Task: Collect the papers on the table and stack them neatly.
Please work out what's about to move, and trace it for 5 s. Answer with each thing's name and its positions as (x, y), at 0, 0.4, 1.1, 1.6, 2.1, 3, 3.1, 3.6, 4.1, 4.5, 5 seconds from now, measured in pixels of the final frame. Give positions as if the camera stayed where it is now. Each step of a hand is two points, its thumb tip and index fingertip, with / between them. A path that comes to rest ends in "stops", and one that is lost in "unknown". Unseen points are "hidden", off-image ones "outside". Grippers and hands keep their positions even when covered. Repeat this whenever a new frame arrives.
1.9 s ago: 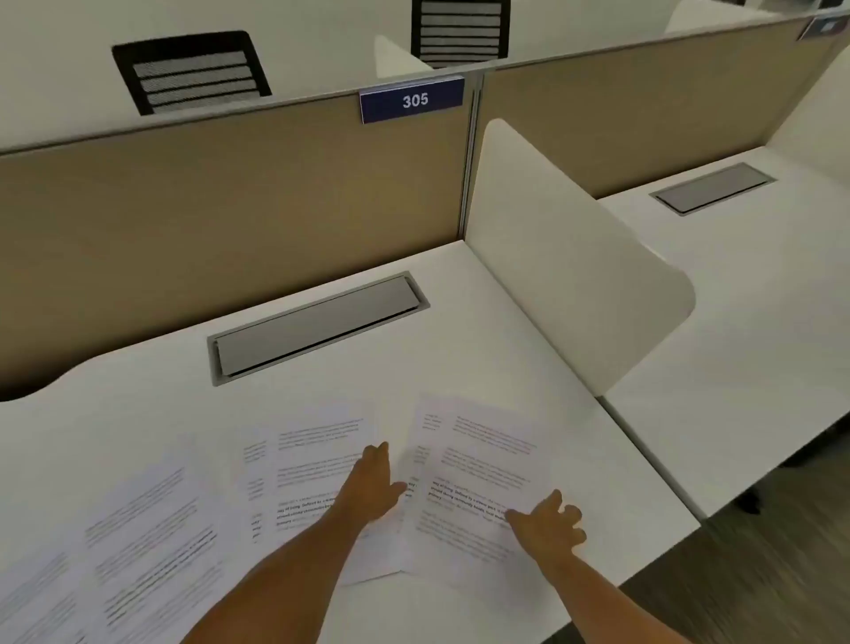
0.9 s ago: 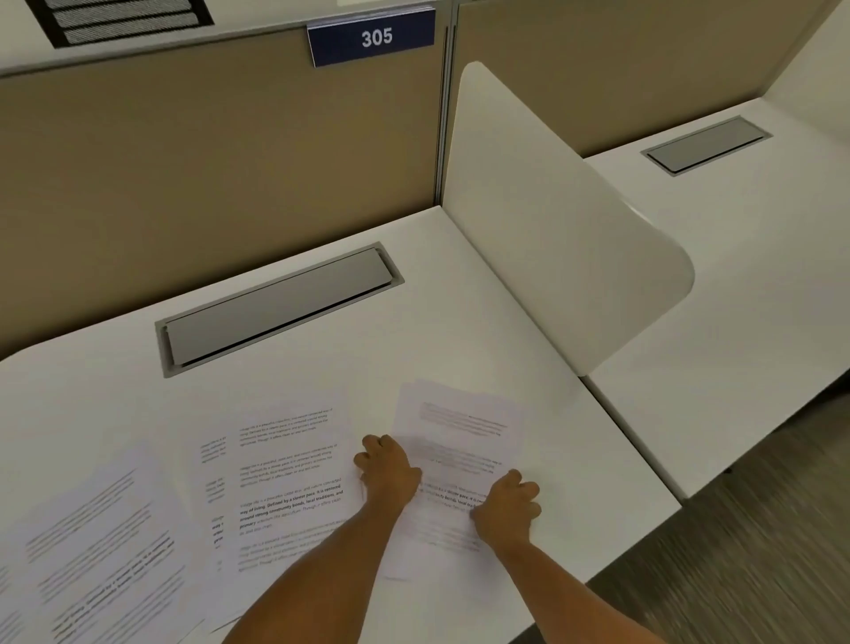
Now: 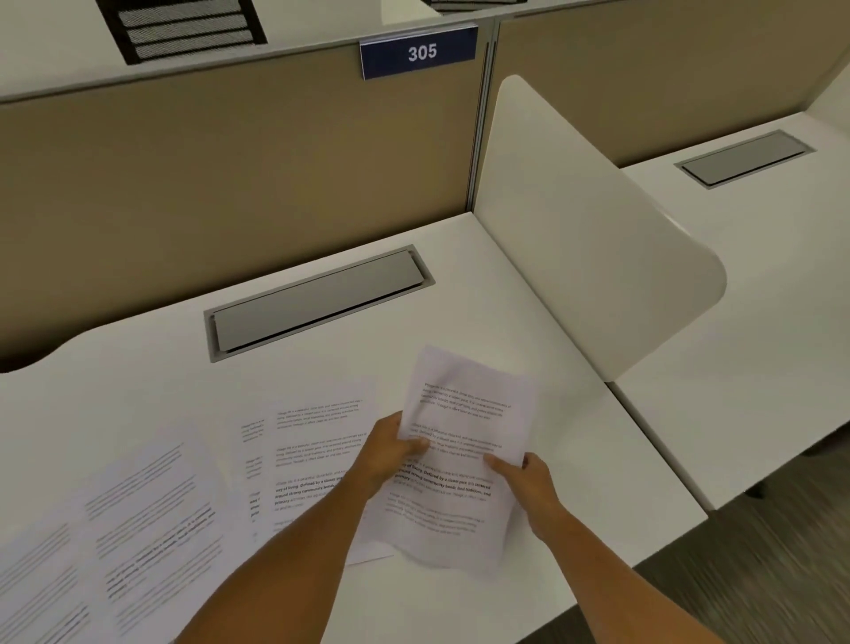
stack of printed papers: (453, 458) (423, 462) (320, 489) (322, 490) (314, 481) (319, 491) (323, 494) (279, 453) (271, 490) (200, 531) (161, 556)
left hand: (430, 441)/(428, 424) (393, 434)/(377, 407) (280, 481)/(274, 460) (287, 470)/(254, 464) (283, 470)/(254, 465) (285, 481)/(265, 465) (283, 482)/(260, 466) (237, 476)/(223, 454) (224, 506)/(207, 489) (128, 534)/(124, 523) (95, 562)/(96, 558)
right hand: (484, 460)/(500, 461) (459, 444)/(459, 433) (350, 472)/(347, 446) (349, 476)/(367, 447) (337, 468)/(370, 419) (341, 473)/(350, 466) (339, 473)/(356, 464) (302, 443)/(306, 419) (299, 463)/(301, 440) (231, 486)/(233, 464) (186, 510)/(191, 498)

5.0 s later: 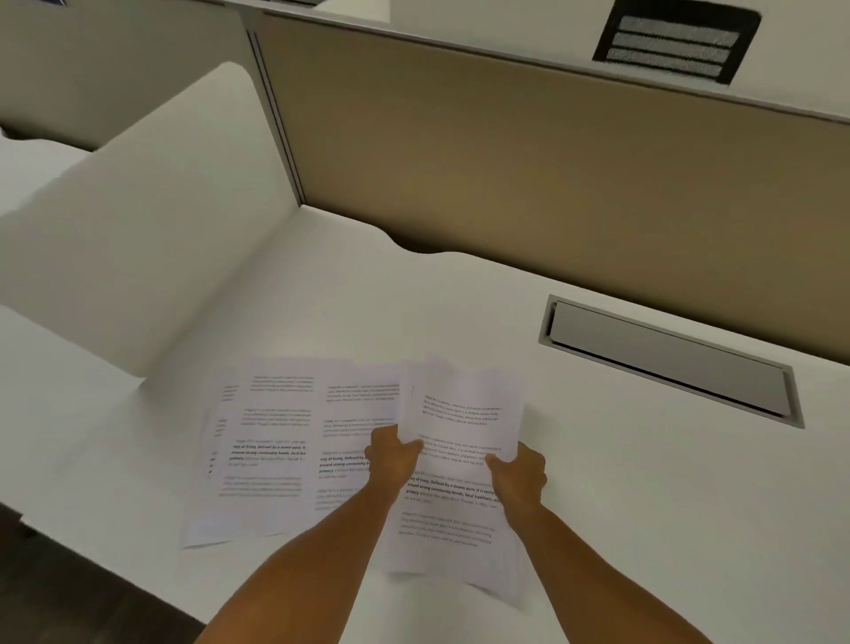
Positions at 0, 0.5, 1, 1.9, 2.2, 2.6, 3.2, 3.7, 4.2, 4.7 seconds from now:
stack of printed papers: (456, 475) (450, 478) (446, 473) (430, 465) (395, 454) (377, 460) (375, 459) (367, 461) (351, 467) (291, 459)
left hand: (423, 442)/(416, 435) (414, 442)/(404, 435) (415, 436)/(408, 430) (392, 429)/(367, 412) (352, 419)/(338, 409) (341, 437)/(338, 429) (337, 440)/(323, 430) (330, 441)/(328, 428) (313, 448)/(279, 420) (249, 433)/(251, 423)
right hand: (490, 457)/(493, 449) (485, 455)/(493, 449) (472, 447)/(496, 432) (471, 444)/(473, 419) (430, 430)/(431, 406) (411, 434)/(403, 422) (410, 429)/(418, 418) (395, 437)/(414, 416) (381, 443)/(379, 420) (323, 440)/(325, 415)

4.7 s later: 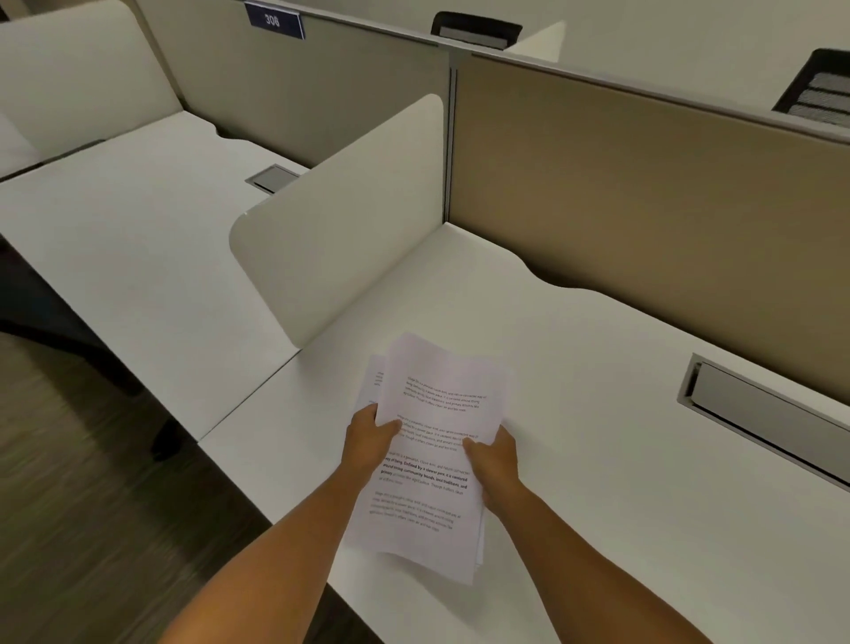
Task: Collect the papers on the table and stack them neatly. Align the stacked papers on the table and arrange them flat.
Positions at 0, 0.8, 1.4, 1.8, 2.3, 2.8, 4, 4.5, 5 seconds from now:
stack of printed papers: (429, 455) (413, 455) (411, 451) (417, 459) (492, 448) (673, 497) (756, 592) (741, 589) (748, 594)
left hand: (397, 421)/(398, 412) (385, 422)/(369, 416) (385, 422)/(381, 417) (393, 430)/(368, 415) (458, 443)/(448, 412) (612, 486)/(602, 455) (711, 547)/(696, 531) (691, 564)/(676, 534) (686, 567)/(681, 536)
right hand: (462, 445)/(464, 422) (445, 433)/(457, 421) (431, 431)/(476, 409) (440, 439)/(443, 429) (523, 442)/(532, 426) (736, 526)/(743, 511) (823, 603)/(829, 583) (804, 606)/(801, 584) (801, 623)/(807, 608)

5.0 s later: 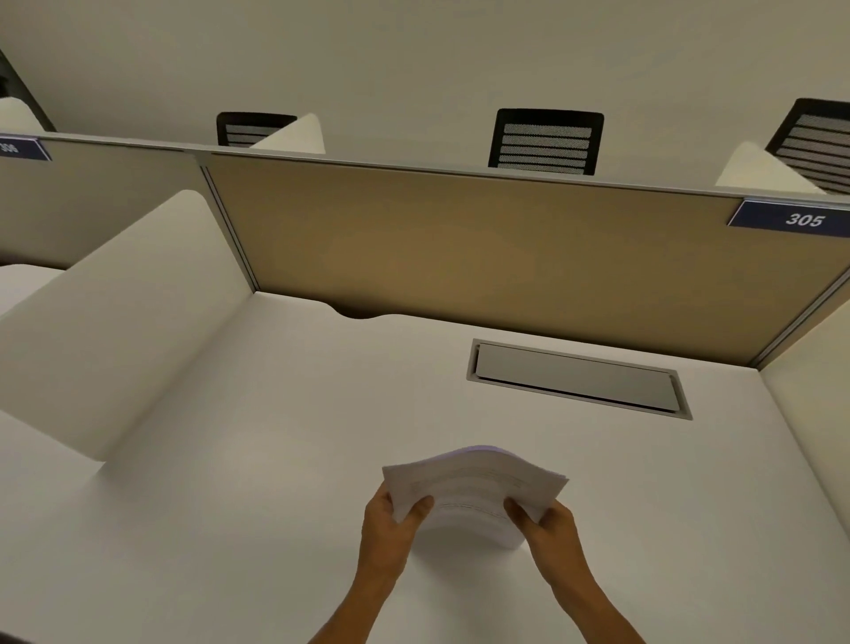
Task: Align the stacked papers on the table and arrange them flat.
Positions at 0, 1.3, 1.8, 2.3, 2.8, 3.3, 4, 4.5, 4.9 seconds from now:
stack of printed papers: (470, 497) (471, 466) (459, 479) (472, 462) (451, 474) (452, 479) (456, 468) stops
left hand: (428, 498)/(419, 476) (434, 461)/(431, 448) (414, 446)/(362, 405) (417, 436)/(426, 432) (389, 460)/(389, 451) (392, 464)/(391, 454) (393, 458)/(392, 447) (396, 473)/(395, 455) (394, 472)/(394, 456)
right hand: (508, 500)/(507, 488) (508, 482)/(498, 468) (498, 453)/(485, 451) (481, 441)/(468, 434) (540, 472)/(535, 467) (520, 461)/(511, 448) (523, 467)/(517, 454) (523, 475)/(518, 460) (527, 473)/(521, 459)

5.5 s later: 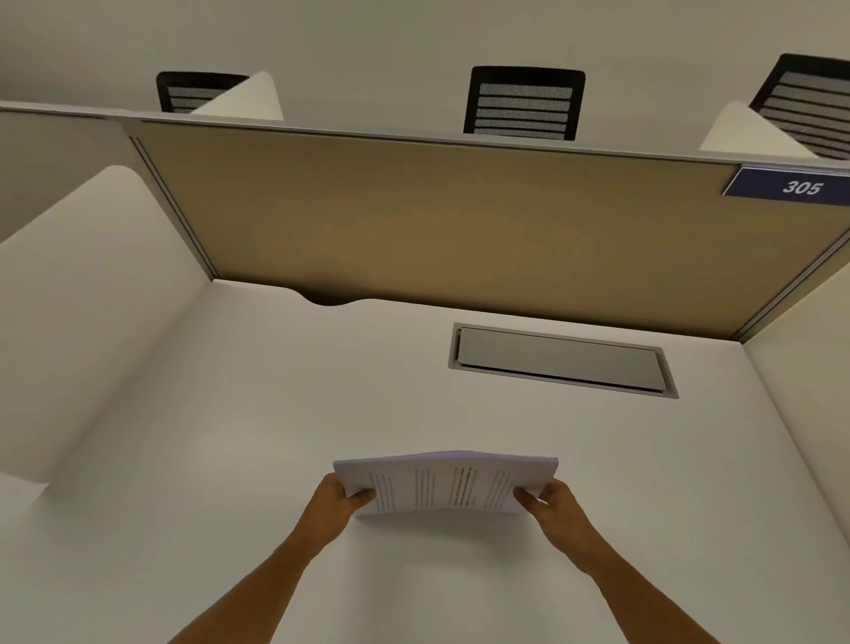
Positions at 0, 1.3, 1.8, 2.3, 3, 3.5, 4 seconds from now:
stack of printed papers: (445, 483) (403, 467) (410, 493) (415, 483) (409, 473) (364, 464) (269, 410)
left hand: (372, 492)/(375, 471) (378, 408)/(380, 409) (362, 479)/(363, 452) (368, 468)/(372, 453) (360, 466)/(363, 453) (308, 439)/(315, 435) (225, 379)/(221, 373)
right hand: (517, 489)/(509, 475) (437, 454)/(432, 440) (451, 470)/(441, 464) (458, 470)/(447, 458) (453, 462)/(459, 459) (415, 440)/(410, 445) (318, 398)/(315, 405)

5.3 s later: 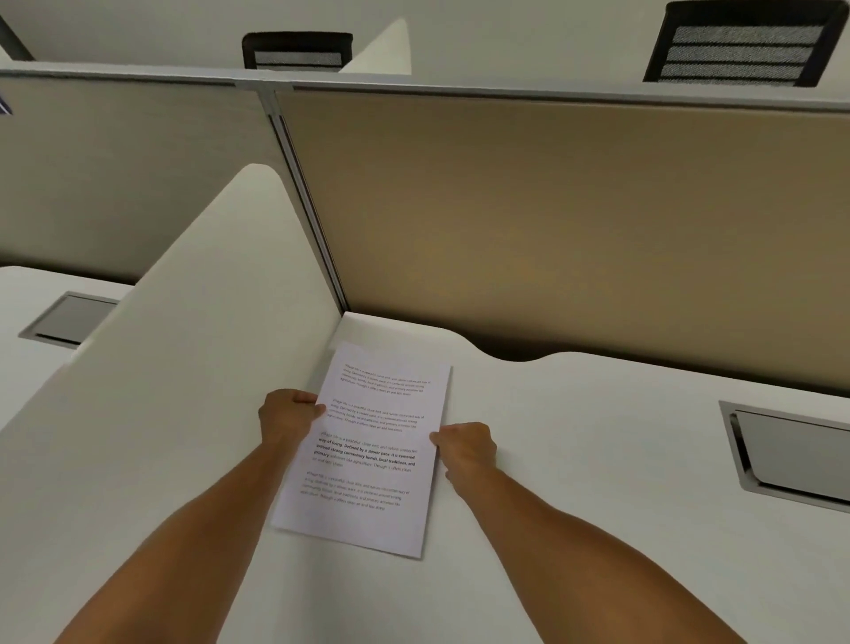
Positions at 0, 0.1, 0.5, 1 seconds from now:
right hand: (432, 439)/(433, 442) (433, 437)/(435, 439) (436, 438)/(442, 439) (443, 440)/(454, 429)

